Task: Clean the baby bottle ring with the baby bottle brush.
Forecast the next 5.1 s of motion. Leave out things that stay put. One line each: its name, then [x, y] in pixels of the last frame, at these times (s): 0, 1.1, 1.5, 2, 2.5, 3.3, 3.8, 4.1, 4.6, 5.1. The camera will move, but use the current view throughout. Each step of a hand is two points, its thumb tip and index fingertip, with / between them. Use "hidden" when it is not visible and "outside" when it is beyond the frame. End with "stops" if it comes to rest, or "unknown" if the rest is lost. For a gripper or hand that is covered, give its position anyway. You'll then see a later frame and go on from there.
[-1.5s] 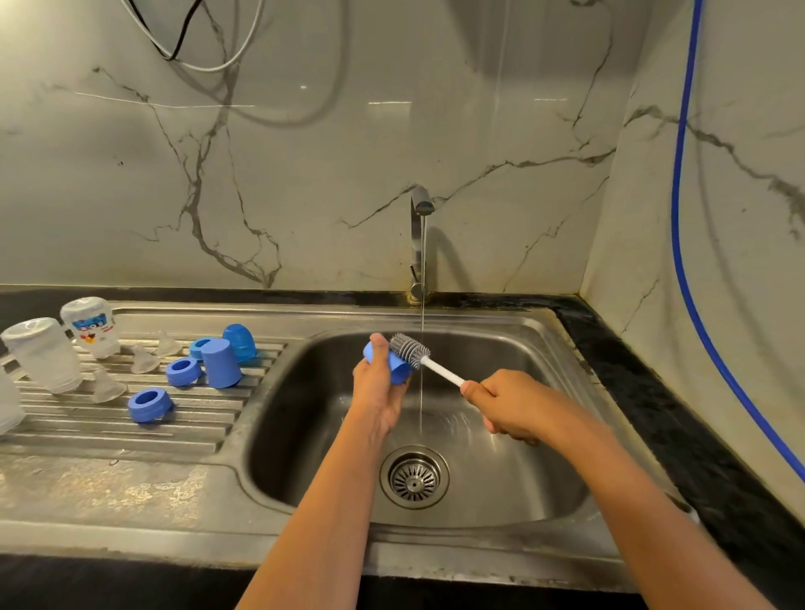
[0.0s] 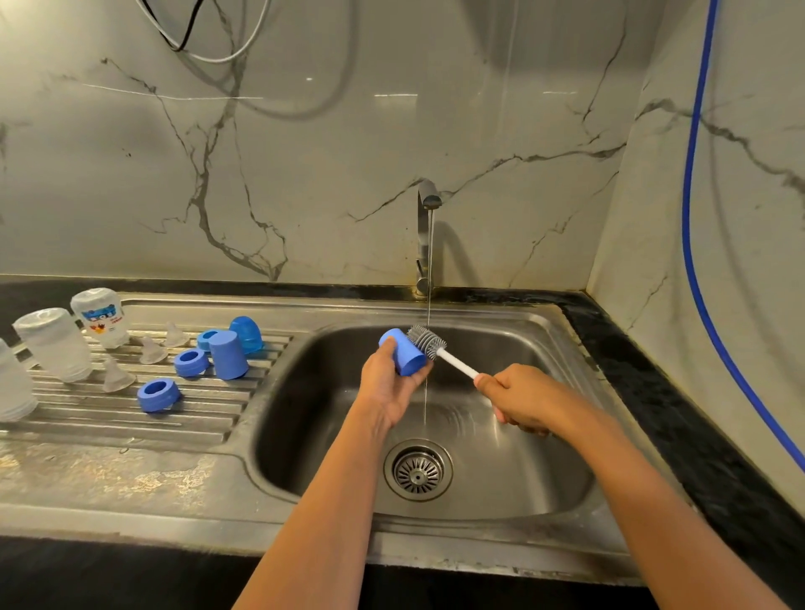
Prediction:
blue bottle cap: [404, 352] [392, 356] [410, 354] [403, 355] [395, 355] [407, 355] [424, 356] [399, 355] [415, 352] [410, 355]
white and grey bottle brush: [469, 372] [455, 377] [454, 364] [461, 371] [462, 376] [456, 365] [473, 359] [463, 375] [474, 365] [471, 372]
left hand: [399, 341]/[404, 343] [382, 332]/[395, 343] [398, 342]/[414, 342] [394, 341]/[404, 340] [390, 332]/[402, 342] [389, 332]/[417, 332] [418, 335]/[427, 340] [383, 336]/[399, 342] [411, 336]/[419, 344] [402, 344]/[411, 347]
right hand: [478, 372]/[499, 414] [466, 375]/[488, 422] [464, 364]/[482, 411] [473, 368]/[492, 415] [472, 373]/[495, 420] [461, 363]/[479, 408] [481, 358]/[495, 404] [473, 373]/[495, 419] [482, 365]/[500, 410] [480, 370]/[499, 413]

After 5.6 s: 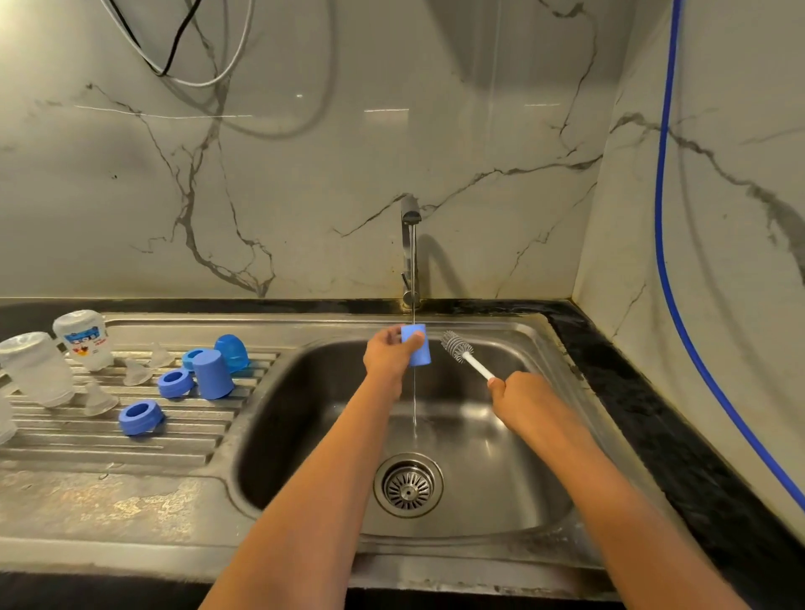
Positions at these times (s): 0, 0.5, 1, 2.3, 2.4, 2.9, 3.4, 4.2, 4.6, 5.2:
blue bottle cap: [416, 345] [410, 331] [414, 353] [412, 414] [403, 416] [401, 400] [404, 397] [418, 406] stops
white and grey bottle brush: [485, 374] [489, 374] [492, 372] [462, 427] [468, 416] [452, 420] [467, 418] [459, 427] [471, 421] [471, 422]
left hand: [421, 337]/[407, 334] [398, 326]/[402, 334] [411, 348]/[417, 360] [410, 407]/[415, 415] [404, 404]/[410, 412] [398, 392]/[404, 400] [402, 390]/[406, 397] [417, 400]/[418, 401] [410, 399]/[414, 406] [413, 399]/[413, 406]
right hand: [494, 373]/[508, 394] [498, 371]/[511, 390] [502, 368]/[513, 388] [470, 422]/[501, 443] [475, 409]/[505, 431] [468, 414]/[484, 439] [477, 411]/[499, 453] [469, 421]/[490, 464] [477, 417]/[502, 461] [478, 418]/[499, 462]

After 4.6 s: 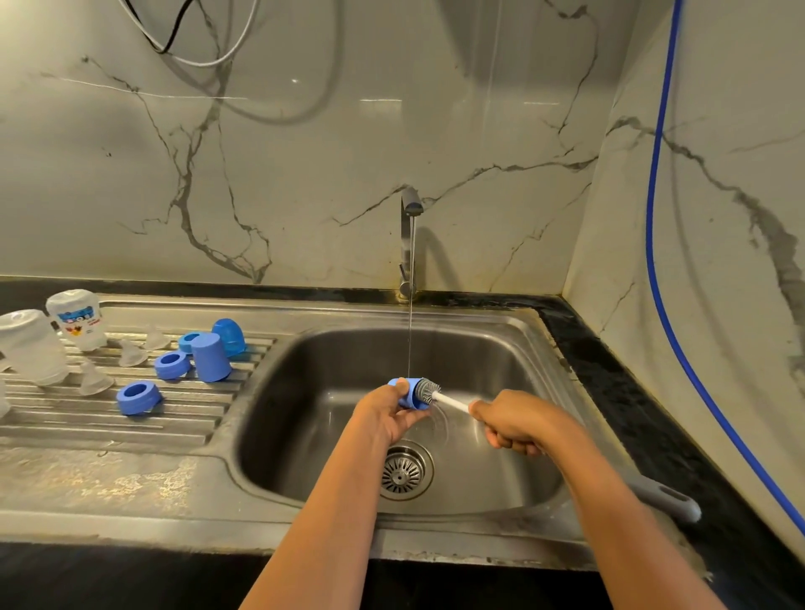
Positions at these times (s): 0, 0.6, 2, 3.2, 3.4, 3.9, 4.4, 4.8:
blue bottle cap: [409, 394] [409, 391] [413, 388] [414, 387] [402, 385] [412, 390] [393, 351] [402, 322]
white and grey bottle brush: [465, 407] [466, 408] [458, 415] [458, 413] [467, 410] [457, 416] [500, 396] [494, 405]
left hand: [406, 386]/[408, 393] [408, 386]/[408, 393] [411, 384]/[411, 388] [412, 381]/[411, 381] [400, 382]/[400, 384] [410, 383]/[411, 383] [400, 356]/[389, 333] [412, 329]/[400, 304]
right hand: [472, 404]/[494, 445] [473, 405]/[492, 445] [466, 409]/[489, 449] [466, 407]/[485, 446] [473, 402]/[496, 442] [467, 412]/[488, 453] [508, 389]/[524, 434] [511, 414]/[520, 441]

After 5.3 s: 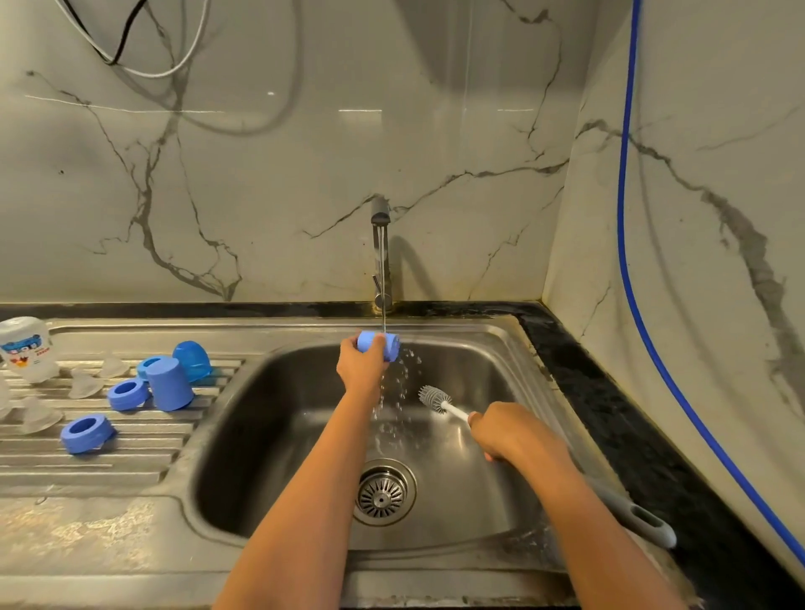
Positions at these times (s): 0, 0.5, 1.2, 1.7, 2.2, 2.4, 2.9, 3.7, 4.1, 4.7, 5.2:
blue bottle cap: [380, 346] [382, 359] [378, 350] [386, 332] [383, 357] [382, 363] [384, 354] [348, 310] [327, 385] [157, 405] [133, 412]
white and grey bottle brush: [465, 418] [465, 421] [465, 418] [464, 421] [465, 421] [464, 421] [465, 420] [460, 424] [430, 418] [331, 414] [333, 418]
left hand: [381, 339]/[367, 338] [375, 355]/[387, 361] [383, 349]/[363, 342] [391, 338]/[374, 314] [379, 349]/[389, 355] [378, 351]/[392, 362] [379, 353]/[392, 364] [363, 320]/[335, 298] [338, 393]/[315, 370] [168, 411]/[136, 390] [151, 426]/[104, 398]
right hand: [481, 422]/[488, 448] [484, 428]/[490, 451] [483, 426]/[490, 452] [482, 428]/[491, 453] [482, 429]/[491, 453] [483, 427]/[492, 451] [484, 429]/[492, 453] [476, 426]/[487, 451] [445, 421]/[456, 451] [341, 413]/[355, 442] [342, 417]/[358, 444]

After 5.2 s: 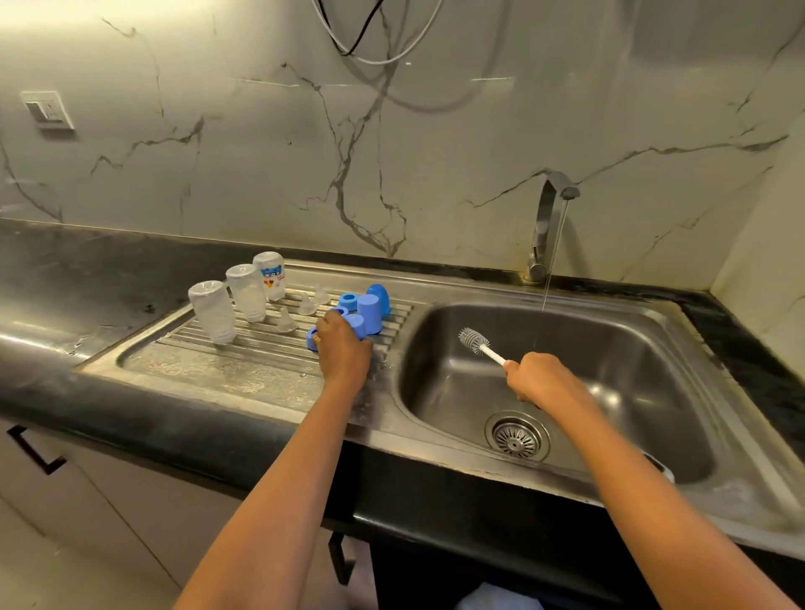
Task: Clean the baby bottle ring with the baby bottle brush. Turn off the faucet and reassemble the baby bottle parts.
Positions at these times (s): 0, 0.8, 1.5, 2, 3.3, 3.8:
white and grey bottle brush: [502, 361] [571, 337] [637, 352] [762, 364] outside outside
left hand: [366, 341]/[338, 315] [519, 349]/[498, 329] [539, 353]/[518, 334] [559, 364]/[536, 344] [534, 347]/[514, 330] [504, 326]/[486, 310]
right hand: [510, 362]/[522, 386] [582, 335]/[592, 354] [651, 357]/[658, 372] [784, 387]/[790, 383] [671, 348]/[655, 311] [571, 283]/[532, 256]

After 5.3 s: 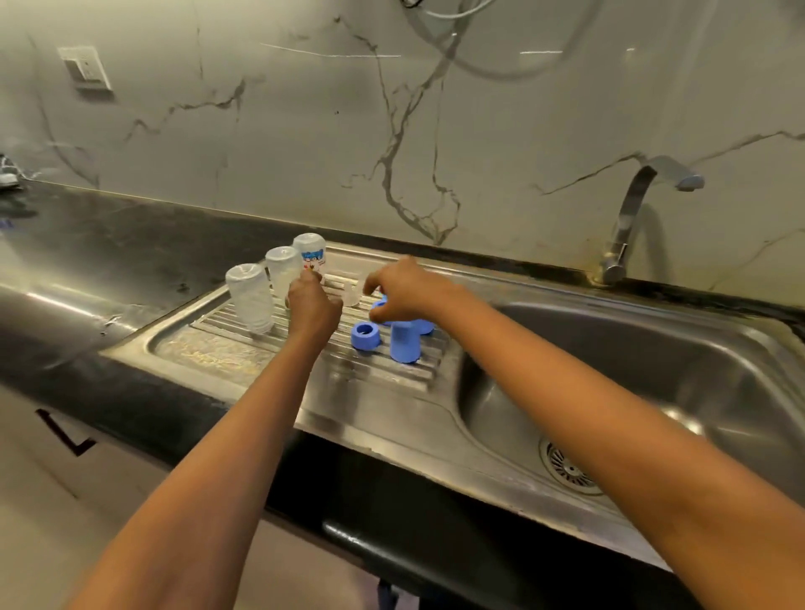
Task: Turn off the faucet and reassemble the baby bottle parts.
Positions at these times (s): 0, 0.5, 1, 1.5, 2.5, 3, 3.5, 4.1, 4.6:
blue bottle ring: [365, 335] [358, 339] [456, 203] [618, 438] [521, 352] [503, 334] [459, 292] [364, 329] [365, 340]
clear bottle nipple: hidden hidden [407, 240] [527, 371] [538, 354] [518, 335] [473, 290] [365, 316] [365, 328]
left hand: [337, 300]/[319, 279] [331, 308]/[329, 304] [416, 238]/[405, 225] [529, 372]/[521, 359] [543, 374]/[526, 339] [516, 341]/[503, 331] [475, 296]/[458, 299] [336, 287]/[326, 289] [351, 300]/[330, 287]
right hand: [367, 312]/[364, 288] [367, 324]/[360, 314] [447, 200]/[455, 201] [620, 447]/[633, 448] [547, 361]/[537, 342] [525, 325]/[519, 326] [475, 278]/[469, 279] [367, 316]/[358, 312] [390, 304]/[371, 290]

